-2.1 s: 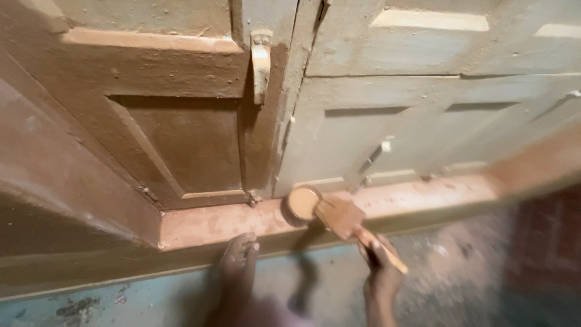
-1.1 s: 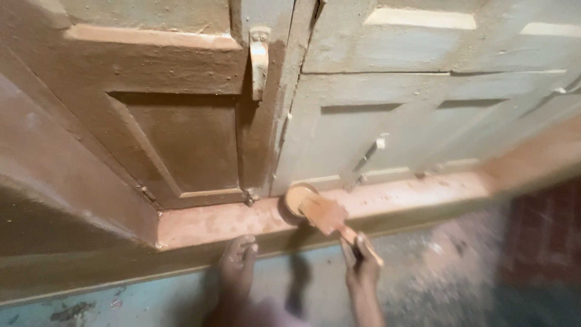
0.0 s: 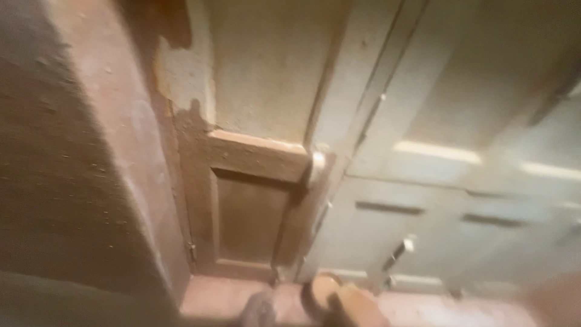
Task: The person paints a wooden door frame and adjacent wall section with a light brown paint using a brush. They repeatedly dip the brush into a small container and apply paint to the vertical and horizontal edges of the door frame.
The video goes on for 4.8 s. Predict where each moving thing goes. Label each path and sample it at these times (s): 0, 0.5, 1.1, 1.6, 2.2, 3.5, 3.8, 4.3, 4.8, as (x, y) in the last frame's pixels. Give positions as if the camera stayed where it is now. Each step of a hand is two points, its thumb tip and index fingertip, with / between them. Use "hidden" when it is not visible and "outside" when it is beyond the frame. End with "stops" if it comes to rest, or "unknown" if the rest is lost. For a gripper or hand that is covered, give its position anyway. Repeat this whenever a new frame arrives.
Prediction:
wooden-handled paint brush: (366, 315) (389, 247) (145, 39) (113, 88) outside (131, 152) (130, 107) (178, 174) (194, 180)
left hand: (277, 295)/(277, 286) (232, 224)/(229, 211) (128, 150)/(111, 121) (110, 175)/(101, 151) (95, 180)/(87, 157) (116, 209)/(113, 189) (114, 222)/(108, 199) (128, 221)/(124, 199) (156, 221)/(156, 203)
right hand: (392, 290)/(385, 284) (414, 232)/(405, 225) (170, 98)/(157, 80) (140, 149)/(113, 129) outside (152, 187)/(133, 176) (151, 146)/(127, 132) (185, 208)/(179, 196) (189, 211)/(180, 191)

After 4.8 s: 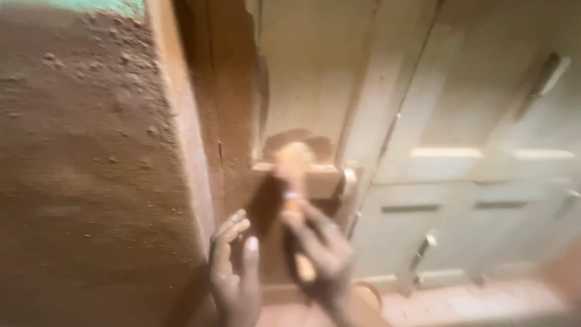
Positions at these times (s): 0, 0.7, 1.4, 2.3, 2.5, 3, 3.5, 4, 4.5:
wooden-handled paint brush: (291, 196) (325, 189) (331, 191) (416, 208) (437, 191) (414, 203) (405, 174) (345, 198) (372, 132)
left hand: (251, 240)/(247, 224) (271, 238)/(268, 222) (296, 233)/(289, 218) (336, 227)/(332, 215) (348, 224)/(344, 213) (355, 225)/(347, 212) (328, 222)/(324, 209) (294, 217)/(290, 205) (290, 217)/(285, 203)
right hand: (288, 224)/(286, 206) (324, 229)/(324, 203) (340, 223)/(340, 211) (431, 235)/(425, 225) (449, 217)/(447, 202) (430, 228)/(422, 217) (417, 199)/(417, 188) (357, 227)/(347, 213) (382, 160)/(384, 151)

